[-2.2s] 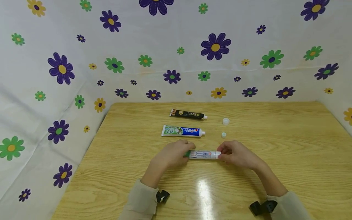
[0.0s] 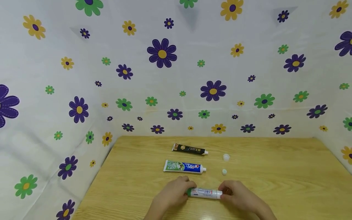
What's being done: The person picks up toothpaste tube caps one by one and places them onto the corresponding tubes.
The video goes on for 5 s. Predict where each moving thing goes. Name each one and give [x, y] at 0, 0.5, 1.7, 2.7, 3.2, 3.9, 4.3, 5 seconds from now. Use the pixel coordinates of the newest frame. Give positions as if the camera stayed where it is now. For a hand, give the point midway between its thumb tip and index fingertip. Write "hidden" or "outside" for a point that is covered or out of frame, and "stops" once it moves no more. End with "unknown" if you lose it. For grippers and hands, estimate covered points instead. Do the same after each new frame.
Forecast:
left hand: [186, 187] [185, 187] [182, 164] [183, 163] stops
right hand: [211, 190] [211, 189] [220, 169] [215, 164] [214, 167] [214, 167] [212, 167] [211, 165]

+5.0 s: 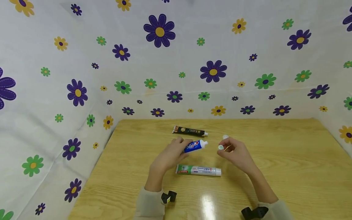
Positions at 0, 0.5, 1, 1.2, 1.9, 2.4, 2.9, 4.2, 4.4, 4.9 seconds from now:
blue and green Crest toothpaste tube: [188, 148] [192, 150] [192, 153] [192, 153] stops
left hand: [185, 146] [191, 148] [191, 151] [192, 151] [192, 152] stops

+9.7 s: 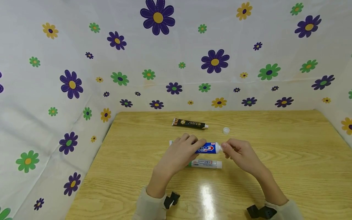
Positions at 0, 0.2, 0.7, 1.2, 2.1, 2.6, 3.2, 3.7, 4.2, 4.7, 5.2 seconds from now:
blue and green Crest toothpaste tube: [196, 147] [196, 148] [194, 146] [193, 146] [192, 146] [192, 144] [191, 141] [192, 141] [193, 142] stops
small white toothpaste cap: [222, 148] [222, 148] [221, 145] [220, 145] [219, 145] [219, 141] [220, 138] [220, 140] [223, 143] stops
left hand: [196, 147] [196, 147] [194, 145] [193, 145] [192, 144] [193, 140] stops
right hand: [215, 147] [216, 147] [213, 144] [211, 144] [210, 141] [211, 138] stops

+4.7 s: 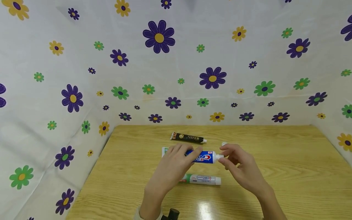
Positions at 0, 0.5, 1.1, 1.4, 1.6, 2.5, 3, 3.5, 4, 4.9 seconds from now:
right hand: [212, 152] [212, 151] [213, 149] [213, 147] [213, 147] [208, 154] [208, 156] [208, 157] [210, 159] [213, 154]

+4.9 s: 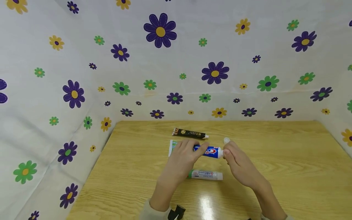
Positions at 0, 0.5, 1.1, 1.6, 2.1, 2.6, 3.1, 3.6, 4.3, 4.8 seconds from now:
small white toothpaste cap: [223, 153] [223, 151] [221, 151] [224, 150] [230, 147] [224, 148] [222, 150] [223, 153] stops
left hand: [195, 146] [196, 143] [195, 142] [193, 144] [181, 141] [183, 144] [182, 146] stops
right hand: [215, 151] [215, 150] [213, 150] [217, 148] [222, 146] [216, 147] [214, 148] [215, 148] [215, 149] [219, 149]

